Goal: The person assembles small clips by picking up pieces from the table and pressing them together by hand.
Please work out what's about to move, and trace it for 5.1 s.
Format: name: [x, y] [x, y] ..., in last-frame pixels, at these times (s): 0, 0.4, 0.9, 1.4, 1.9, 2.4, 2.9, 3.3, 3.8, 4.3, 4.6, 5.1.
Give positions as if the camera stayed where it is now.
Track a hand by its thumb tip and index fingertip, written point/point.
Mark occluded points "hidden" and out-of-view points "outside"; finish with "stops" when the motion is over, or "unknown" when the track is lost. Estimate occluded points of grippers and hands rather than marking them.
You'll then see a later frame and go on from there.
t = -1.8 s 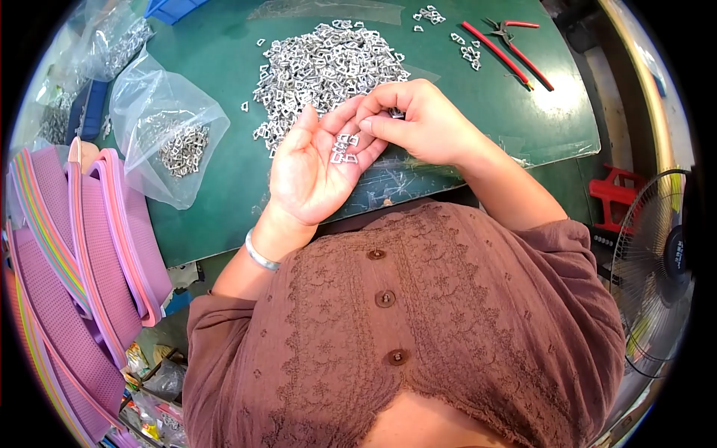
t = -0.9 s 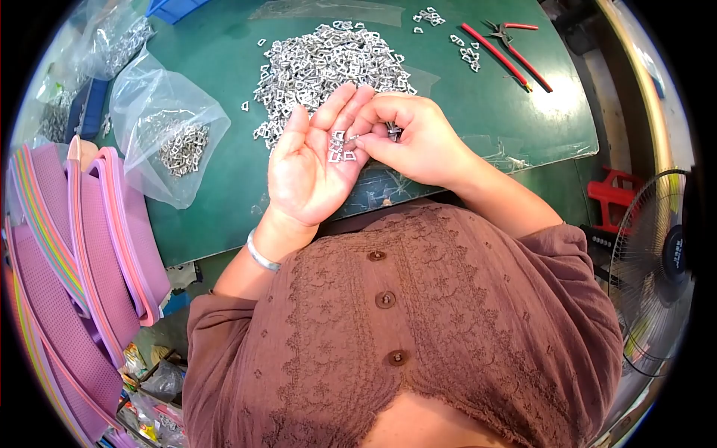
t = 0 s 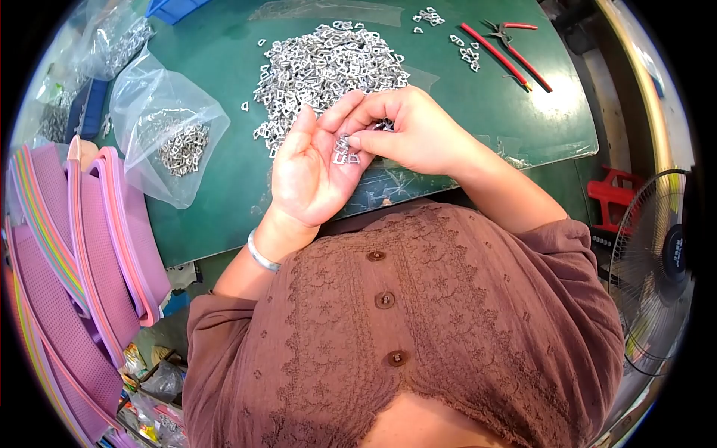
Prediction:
handful of small metal clips: [346, 150] [346, 149] [342, 155] [348, 161] [351, 162] [350, 163] [350, 166] [344, 160] [334, 157] [325, 154] [328, 152] [335, 160]
left hand: [305, 104]/[363, 95] [302, 107]/[358, 95] [299, 108]/[359, 93] [306, 110]/[370, 105] [308, 108]/[381, 108] [308, 109]/[381, 111] [307, 111]/[378, 110] [296, 112]/[359, 102] [281, 112]/[341, 90] [276, 112]/[332, 88] [282, 111]/[337, 90] [298, 109]/[363, 99]
right hand: [357, 142]/[349, 136] [362, 138]/[353, 133] [391, 116]/[380, 118] [365, 153]/[350, 150] [366, 154]/[355, 148] [369, 135]/[361, 132] [364, 132]/[354, 134] [363, 146]/[355, 144] [352, 162]/[355, 152] [361, 145]/[358, 142] [368, 122]/[362, 125] [349, 159]/[334, 151]

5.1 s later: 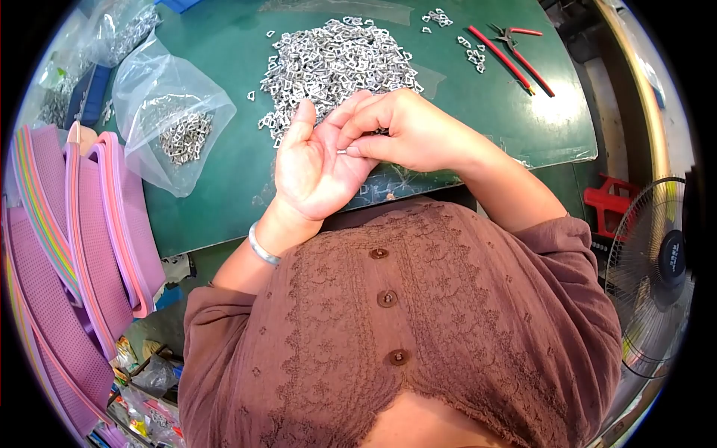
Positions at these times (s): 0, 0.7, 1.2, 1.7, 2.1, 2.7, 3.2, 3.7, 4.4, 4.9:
handful of small metal clips: [342, 151] [348, 142] [344, 132] [335, 138] [307, 160] [330, 177] [232, 147] [169, 131] hidden hidden
left hand: [307, 99]/[372, 92] [323, 107]/[373, 110] [326, 122]/[357, 139] [316, 127]/[347, 145] [295, 158]/[311, 151] [292, 151]/[338, 153] [247, 134]/[291, 113] [155, 114]/[163, 101] [230, 116]/[239, 105] [271, 52]/[308, 52]
right hand: [357, 150]/[342, 142] [359, 139]/[353, 139] [372, 116]/[360, 120] [377, 145]/[367, 140] [377, 191]/[369, 176] [348, 178]/[344, 170] [287, 209]/[261, 199] [327, 120]/[294, 105] [332, 117]/[327, 110] [325, 80]/[311, 68]

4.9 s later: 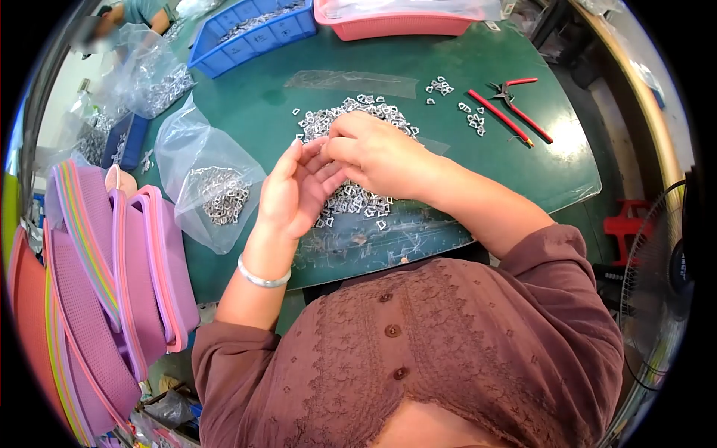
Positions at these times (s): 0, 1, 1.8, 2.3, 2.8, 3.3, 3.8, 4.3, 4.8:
handful of small metal clips: hidden [341, 165] [334, 175] [331, 174] [336, 174] [343, 179] [336, 180] [339, 177] [344, 181]
left hand: [297, 140]/[328, 139] [318, 140]/[349, 131] [330, 150]/[352, 148] [328, 152]/[345, 139] [323, 147]/[355, 140] [331, 149]/[359, 152] [335, 151]/[347, 151] [328, 148]/[354, 146] [338, 161]/[363, 136]
right hand: [343, 166]/[330, 157] [362, 145]/[344, 140] [355, 134]/[347, 134] [356, 135]/[342, 132] [355, 150]/[343, 145] [354, 159]/[346, 155] [354, 150]/[349, 146] [354, 140]/[350, 138] [364, 161]/[349, 160]

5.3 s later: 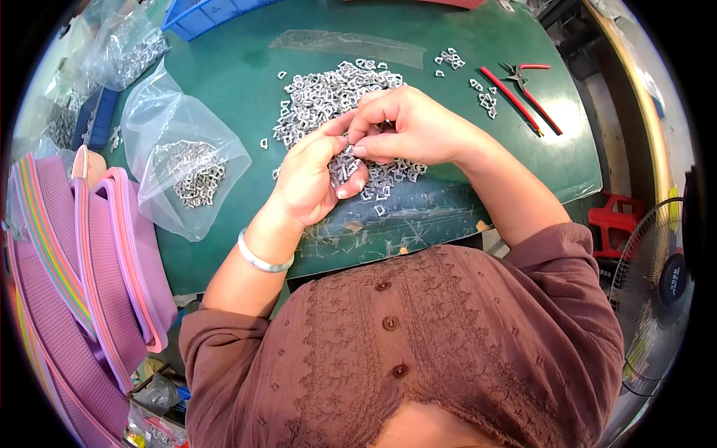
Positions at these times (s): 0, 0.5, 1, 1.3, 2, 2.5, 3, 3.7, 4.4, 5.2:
handful of small metal clips: [344, 166] [345, 166] [344, 159] [344, 164] [341, 168] [342, 162] [345, 169] [339, 151] [345, 166] [338, 153]
left hand: [340, 137]/[369, 115] [341, 133]/[371, 124] [336, 129]/[369, 114] [343, 137]/[367, 110] [329, 127]/[375, 120] [329, 127]/[370, 111] [332, 120]/[379, 129] [331, 145]/[354, 110] [344, 146]/[367, 118] [331, 135]/[356, 109]
right hand: [362, 148]/[357, 142] [362, 147]/[357, 141] [372, 113]/[369, 113] [374, 116]/[357, 115] [358, 140]/[352, 140] [367, 105]/[358, 108] [363, 152]/[365, 149] [377, 115]/[367, 105] [371, 153]/[355, 149] [381, 100]/[380, 99]

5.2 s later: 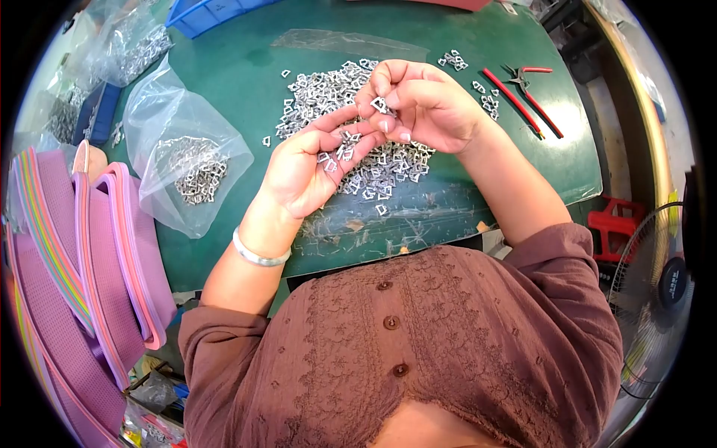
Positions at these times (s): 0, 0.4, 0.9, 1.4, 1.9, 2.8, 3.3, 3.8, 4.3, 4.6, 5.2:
handful of small metal clips: [341, 151] [332, 151] [334, 147] [330, 147] [337, 152] [328, 147] [333, 149] [330, 148] [326, 146] [335, 152] [335, 159]
left hand: [334, 134]/[360, 109] [327, 131]/[357, 109] [328, 135]/[351, 107] [326, 116]/[357, 103] [330, 129]/[354, 109] [324, 119]/[348, 104] [328, 125]/[349, 108] [325, 121]/[347, 105] [319, 116]/[348, 102] [330, 128]/[353, 107] [339, 120]/[354, 120]
right hand: [385, 100]/[384, 98] [361, 154]/[354, 143] [360, 139]/[356, 134] [381, 88]/[376, 87] [368, 138]/[363, 131] [371, 102]/[365, 106] [365, 135]/[360, 128] [366, 121]/[363, 123] [374, 87]/[371, 94] [360, 126]/[355, 121] [358, 128]/[357, 118]

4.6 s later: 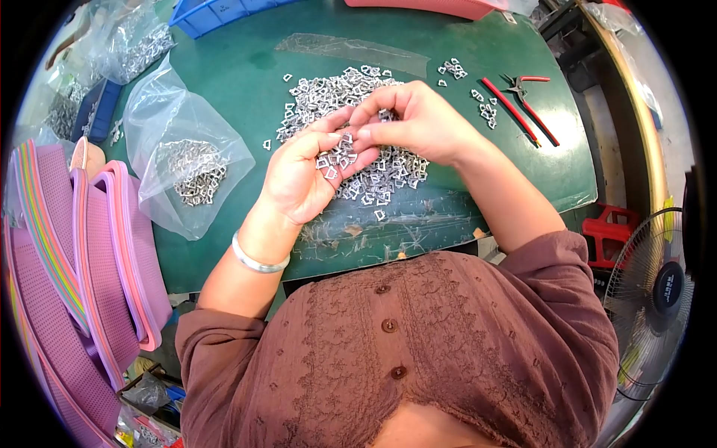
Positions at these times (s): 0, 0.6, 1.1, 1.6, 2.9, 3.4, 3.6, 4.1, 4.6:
left hand: [332, 133]/[355, 113] [341, 125]/[356, 126] [327, 117]/[357, 119] [313, 107]/[373, 126] [323, 117]/[354, 122] [329, 120]/[367, 127] [333, 123]/[360, 130] [341, 123]/[354, 129] [317, 112]/[351, 125]
right hand: [362, 132]/[357, 127] [360, 134]/[359, 124] [362, 126]/[357, 125] [365, 150]/[358, 143] [386, 102]/[387, 97] [363, 149]/[355, 146] [362, 140]/[357, 137] [363, 132]/[358, 123] [363, 132]/[356, 125]

